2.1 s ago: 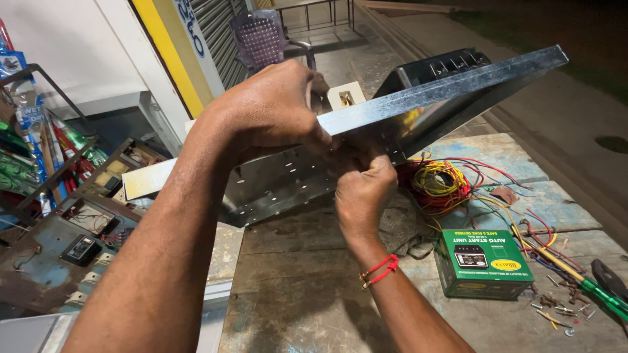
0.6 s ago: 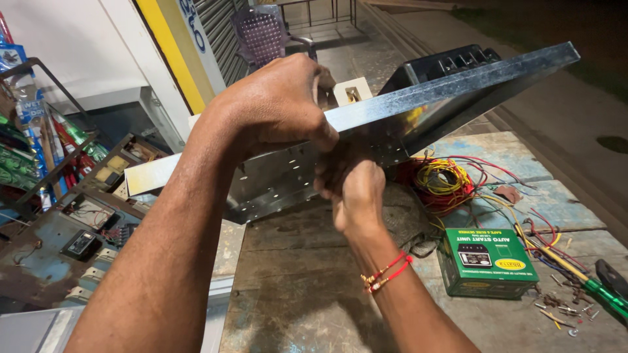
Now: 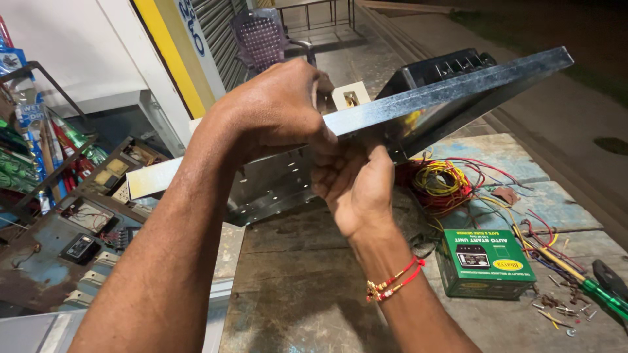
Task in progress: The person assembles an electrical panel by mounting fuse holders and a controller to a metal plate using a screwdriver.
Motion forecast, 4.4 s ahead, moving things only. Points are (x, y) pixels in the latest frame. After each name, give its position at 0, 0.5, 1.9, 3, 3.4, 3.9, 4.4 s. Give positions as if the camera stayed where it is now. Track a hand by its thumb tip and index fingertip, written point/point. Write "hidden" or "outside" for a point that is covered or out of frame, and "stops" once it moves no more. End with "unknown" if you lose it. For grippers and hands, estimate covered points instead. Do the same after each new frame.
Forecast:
left hand: (324, 143)/(329, 103) (326, 149)/(328, 105) (319, 153)/(322, 112) (316, 142)/(318, 113) (317, 136)/(338, 105) (313, 141)/(333, 91) (317, 140)/(335, 95)
right hand: (369, 130)/(334, 142) (385, 142)/(346, 142) (353, 134)/(338, 138) (347, 122)/(334, 124) (349, 124)/(336, 127) (346, 123)/(333, 124) (351, 134)/(338, 139)

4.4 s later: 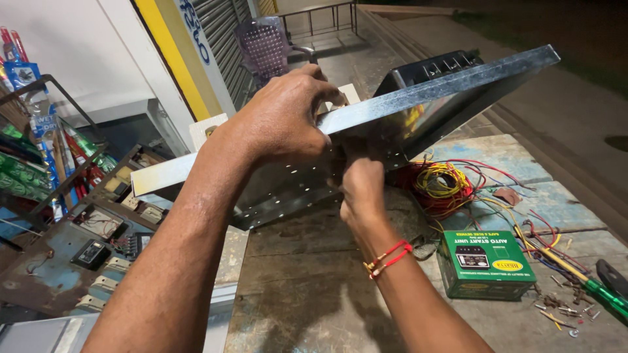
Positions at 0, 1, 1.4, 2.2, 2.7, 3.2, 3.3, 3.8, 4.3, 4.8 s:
left hand: (319, 144)/(336, 100) (307, 137)/(334, 102) (309, 136)/(334, 101) (308, 134)/(334, 101) (309, 136)/(335, 104) (308, 136)/(336, 99) (305, 139)/(334, 101) (307, 139)/(334, 99) stops
right hand: (352, 138)/(340, 143) (352, 146)/(338, 149) (355, 135)/(338, 145) (343, 141)/(346, 135) (352, 135)/(345, 142) (346, 134)/(340, 149) (348, 133)/(344, 142) (340, 148)/(338, 140) (348, 141)/(342, 148) (346, 141)/(341, 151)

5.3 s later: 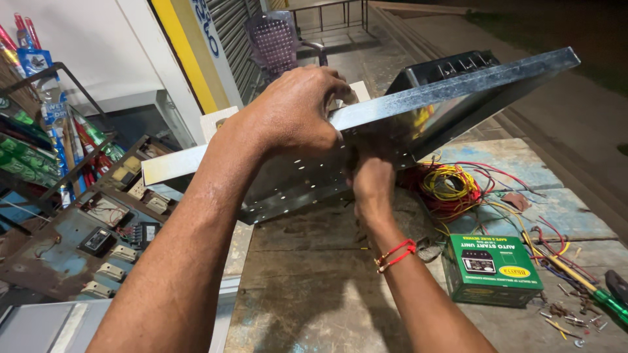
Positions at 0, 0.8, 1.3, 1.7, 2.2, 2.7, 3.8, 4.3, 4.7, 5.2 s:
left hand: (326, 136)/(349, 99) (327, 136)/(348, 94) (317, 134)/(342, 91) (330, 140)/(346, 95) (317, 137)/(347, 92) (323, 134)/(342, 101) (331, 128)/(354, 69) (338, 132)/(346, 94) (336, 126)/(345, 94) (336, 126)/(343, 95)
right hand: (368, 134)/(351, 153) (366, 131)/(352, 149) (365, 151)/(344, 159) (350, 137)/(341, 149) (356, 158)/(343, 161) (356, 164)/(362, 163) (344, 143)/(351, 145) (353, 134)/(355, 134) (352, 141)/(357, 147) (351, 137)/(356, 147)

